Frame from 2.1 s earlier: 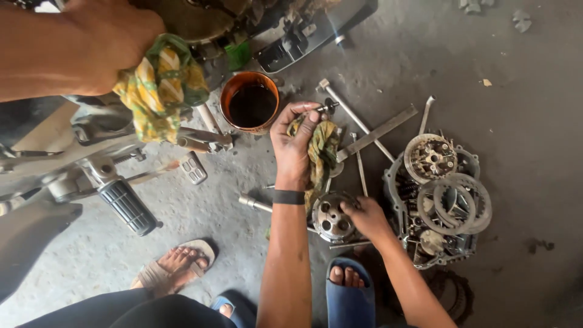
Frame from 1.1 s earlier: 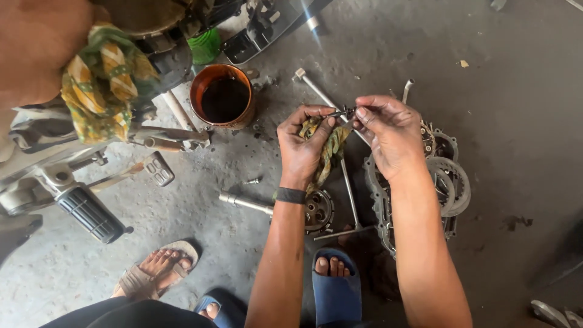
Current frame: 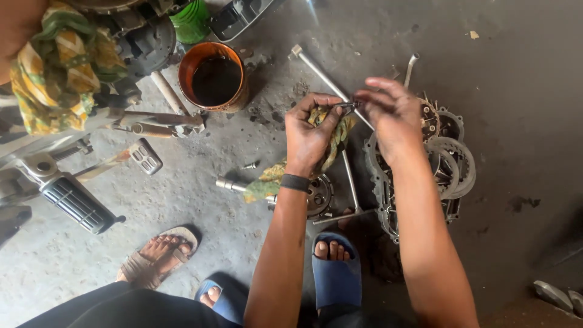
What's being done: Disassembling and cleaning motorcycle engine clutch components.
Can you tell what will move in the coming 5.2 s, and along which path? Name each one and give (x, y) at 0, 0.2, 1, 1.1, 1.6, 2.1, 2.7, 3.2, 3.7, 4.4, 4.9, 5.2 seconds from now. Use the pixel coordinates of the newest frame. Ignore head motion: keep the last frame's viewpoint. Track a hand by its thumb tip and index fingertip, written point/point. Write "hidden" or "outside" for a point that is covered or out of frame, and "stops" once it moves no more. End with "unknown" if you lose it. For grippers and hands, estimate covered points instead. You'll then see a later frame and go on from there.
dirty yellow-green rag: (328, 141) (330, 139) (334, 141) (334, 143) (338, 142) (340, 152) (310, 160) (287, 160) (212, 139) (287, 167) (273, 156) (291, 156)
small flanged clutch push pin: (350, 106) (351, 105) (355, 108) (353, 107) (362, 107) (368, 117) (443, 178) (408, 230) hidden hidden hidden hidden
clutch pressure plate with four spring cups: (313, 195) (313, 195) (313, 195) (313, 195) (313, 195) (313, 195) (313, 195) (313, 195) (299, 192) (338, 144) (482, 185) (514, 239)
left hand: (339, 110)/(339, 104) (336, 110)/(337, 103) (341, 111)/(342, 105) (342, 111)/(343, 106) (350, 113)/(349, 105) (355, 120)/(356, 113) (318, 123)/(326, 105) (291, 111)/(290, 103) (222, 98)/(219, 98) (311, 138)/(309, 146) (279, 112)/(287, 117) (297, 117)/(303, 117)
right hand: (366, 108)/(369, 83) (368, 108)/(366, 81) (368, 108)/(371, 92) (368, 105)/(367, 101) (379, 110)/(372, 128) (382, 117)/(375, 133) (448, 181)/(451, 176) (403, 229)/(410, 217) (298, 219)/(296, 179) (375, 146)/(359, 144) (499, 202)/(500, 191) (487, 220)/(502, 217)

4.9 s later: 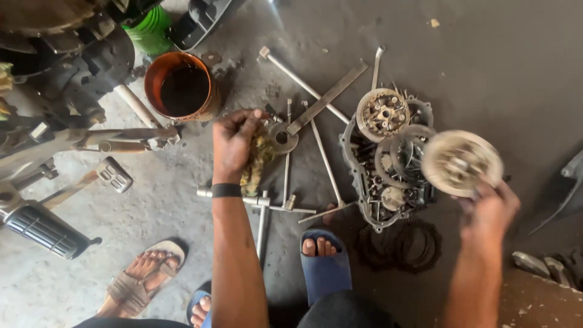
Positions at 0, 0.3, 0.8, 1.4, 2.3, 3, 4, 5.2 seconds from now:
dirty yellow-green rag: (258, 157) (275, 155) (268, 153) (317, 163) (324, 186) (281, 154) (299, 165) (303, 144)
clutch pressure plate with four spring cups: (462, 164) (497, 212) (493, 221) stops
splined clutch centre hub: (383, 115) (383, 115) (380, 103) (367, 129) (328, 129) (486, 173) (478, 248) (478, 248)
left hand: (259, 112)/(267, 117) (278, 115)/(283, 115) (261, 111)/(267, 117) (335, 116)/(333, 106) (269, 107)/(328, 90) (220, 92)/(260, 80) (319, 121)/(312, 141) (302, 110)/(308, 115)
right hand: (480, 179)/(480, 168) (470, 197)/(484, 193) (365, 128)/(380, 85) (402, 124)/(374, 96) (316, 165)/(369, 114) (454, 176)/(506, 160) (318, 181)/(325, 136) (379, 193)/(390, 165)

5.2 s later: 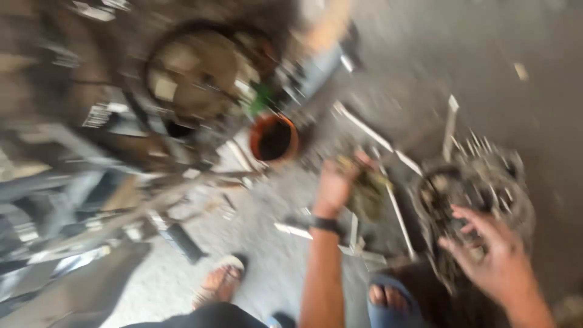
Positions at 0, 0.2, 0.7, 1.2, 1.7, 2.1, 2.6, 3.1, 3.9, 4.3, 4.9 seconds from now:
dirty yellow-green rag: (364, 187) (402, 185) (318, 173) (276, 197) (300, 180) (380, 218) (363, 283) stops
green-handled screwdriver: hidden hidden hidden hidden hidden outside outside outside (304, 138) (303, 137) (304, 132)
left hand: (363, 159)/(369, 162) (367, 157)/(406, 150) (305, 158)/(321, 166) (269, 186)/(270, 185) (308, 176)/(306, 169) (381, 188)/(379, 179) (316, 150)/(313, 144) unknown
right hand: (444, 242)/(456, 214) (370, 209)/(391, 176) (311, 216)/(319, 170) (352, 221)/(356, 206) (382, 249)/(376, 236) (355, 218)/(360, 209) (285, 297)/(280, 287) outside (317, 153)/(312, 135) (314, 154)/(307, 136) (316, 155)/(305, 138)

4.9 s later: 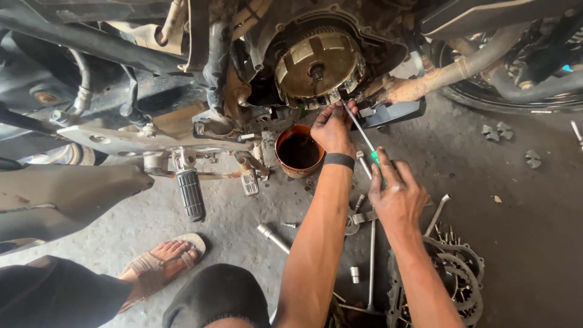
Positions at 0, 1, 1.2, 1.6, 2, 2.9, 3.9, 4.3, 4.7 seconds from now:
dirty yellow-green rag: (335, 316) (335, 316) (335, 316) (335, 316) (353, 317) (397, 320) outside outside outside
green-handled screwdriver: (369, 146) (377, 77) (376, 69) (422, 133) (360, 267) (360, 267) hidden hidden hidden
small dark oil strainer screen: hidden (337, 106) (337, 108) (337, 116) (347, 135) (355, 200) outside outside outside
left hand: (337, 102)/(338, 104) (333, 102)/(331, 104) (335, 102)/(332, 103) (334, 124)/(334, 127) (345, 139)/(339, 138) (369, 199)/(358, 200) outside outside outside
right hand: (377, 168)/(379, 149) (402, 82)/(385, 60) (396, 76)/(379, 52) (427, 147)/(437, 138) (327, 318)/(329, 303) (427, 325)/(413, 309) outside outside outside

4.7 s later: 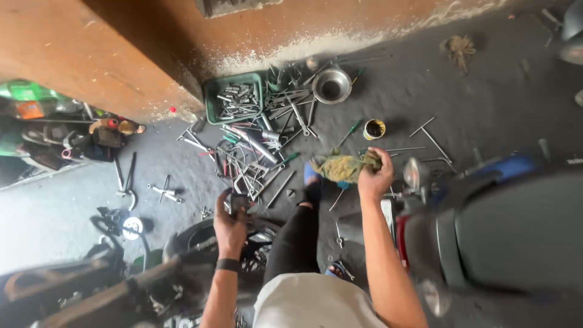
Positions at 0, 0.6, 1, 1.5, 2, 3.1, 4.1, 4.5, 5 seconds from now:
dirty yellow-green rag: (346, 167) (350, 127) stops
small dark oil strainer screen: (238, 203) (295, 74) (309, 83) (326, 75) (333, 85) (336, 85) (337, 88) (338, 81) (337, 80)
plastic squeeze bottle with nozzle: (312, 65) (312, 65) (312, 65) (339, 63) (342, 71) (347, 77) stops
left hand: (241, 206)/(231, 190) (298, 72)/(296, 70) (311, 85)/(311, 79) (328, 76)/(329, 73) (336, 82)/(336, 81) (338, 85)/(341, 77) (335, 77)/(337, 86) (339, 83)/(341, 76) (338, 83)/(339, 75)
right hand: (367, 158)/(369, 151) (344, 125)/(348, 122) (312, 76)/(323, 60) (340, 74)/(337, 58) (346, 72)/(340, 64) (350, 79)/(344, 70) (349, 79)/(343, 71) (353, 75)/(346, 66) (352, 76)/(346, 66)

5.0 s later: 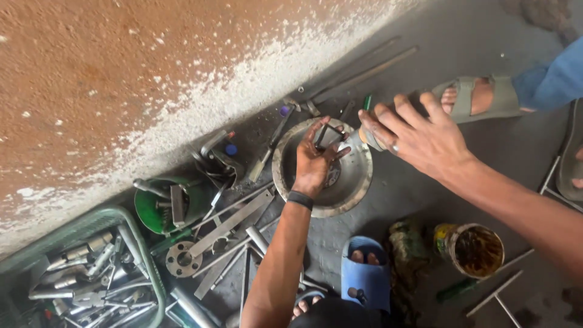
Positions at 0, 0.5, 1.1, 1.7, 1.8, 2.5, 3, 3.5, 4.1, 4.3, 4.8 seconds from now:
dirty yellow-green rag: (407, 253) (407, 253) (407, 253) (407, 253) (407, 253) (407, 253) (407, 253) (407, 253) (407, 253) (427, 285) outside
small dark oil strainer screen: (329, 138) (329, 145) (336, 138) (331, 136) (332, 136) (324, 141) (326, 135) (317, 154) (342, 127) hidden hidden
plastic squeeze bottle with nozzle: (387, 133) (380, 142) (380, 135) (378, 137) (379, 136) (371, 138) (381, 136) (276, 106) stops
left hand: (336, 147)/(330, 123) (323, 123)/(330, 136) (342, 144)/(344, 131) (340, 147)/(335, 119) (342, 147)/(339, 125) (312, 122)/(331, 138) (332, 144)/(334, 127) (327, 142)/(326, 157) (362, 119)/(345, 95) (424, 91)/(397, 25) unknown
right hand: (390, 130)/(363, 107) (393, 136)/(362, 118) (397, 131)/(364, 111) (388, 129)/(359, 110) (386, 129)/(358, 110) (384, 133)/(355, 114) (377, 161)/(368, 115) (275, 134)/(271, 83) (397, 236)/(399, 202) (426, 289)/(419, 269) outside

